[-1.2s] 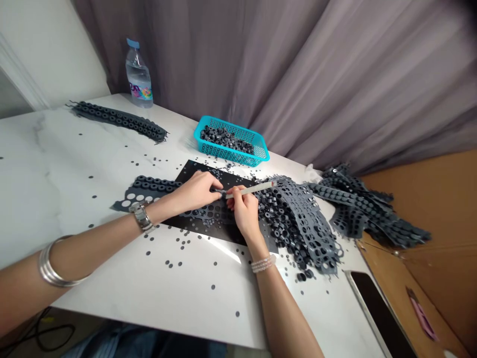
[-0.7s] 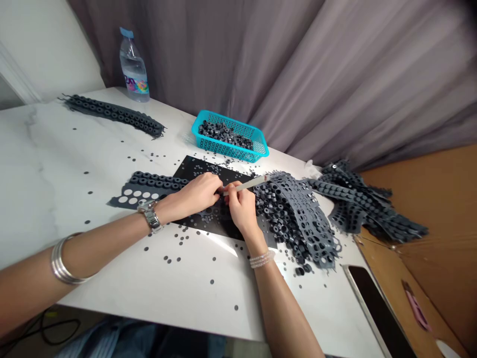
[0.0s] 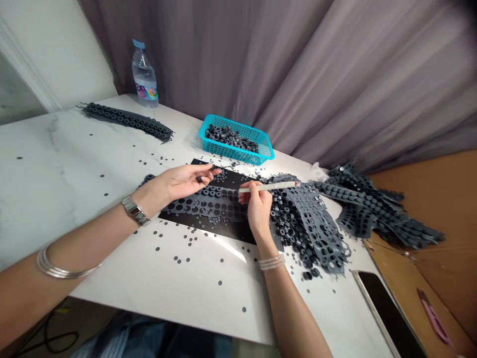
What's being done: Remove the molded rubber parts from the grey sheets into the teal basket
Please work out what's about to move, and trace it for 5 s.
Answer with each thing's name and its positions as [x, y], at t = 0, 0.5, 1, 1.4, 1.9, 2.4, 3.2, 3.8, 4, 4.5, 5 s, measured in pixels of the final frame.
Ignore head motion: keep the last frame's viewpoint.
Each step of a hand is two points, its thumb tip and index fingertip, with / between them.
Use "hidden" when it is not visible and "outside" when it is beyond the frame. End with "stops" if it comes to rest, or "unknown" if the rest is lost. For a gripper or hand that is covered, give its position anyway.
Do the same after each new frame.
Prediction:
slim silver craft knife: [268, 186] [265, 186] [250, 186] [250, 186] [256, 186] [266, 184] [250, 182] [249, 183] [252, 182] [249, 183] [254, 184]
small dark rubber ring: [215, 169] [206, 176] [200, 175] [195, 175] [189, 174] [199, 179] hidden hidden hidden hidden hidden
left hand: [212, 169]/[210, 167] [210, 165]/[210, 169] [220, 193]/[227, 192] [219, 191]/[221, 197] [207, 167]/[204, 163] [209, 170]/[212, 167] [222, 189]/[224, 190] [220, 188]/[222, 188] [220, 188]/[222, 186] [220, 188]/[223, 188] [216, 170]/[215, 170]
right hand: [251, 181]/[242, 188] [247, 181]/[239, 188] [234, 184]/[226, 193] [231, 184]/[226, 196] [240, 181]/[232, 189] [248, 179]/[240, 185] [234, 180]/[227, 188] [233, 180]/[226, 188] [235, 179]/[227, 188] [232, 181]/[225, 189] [239, 178]/[231, 185]

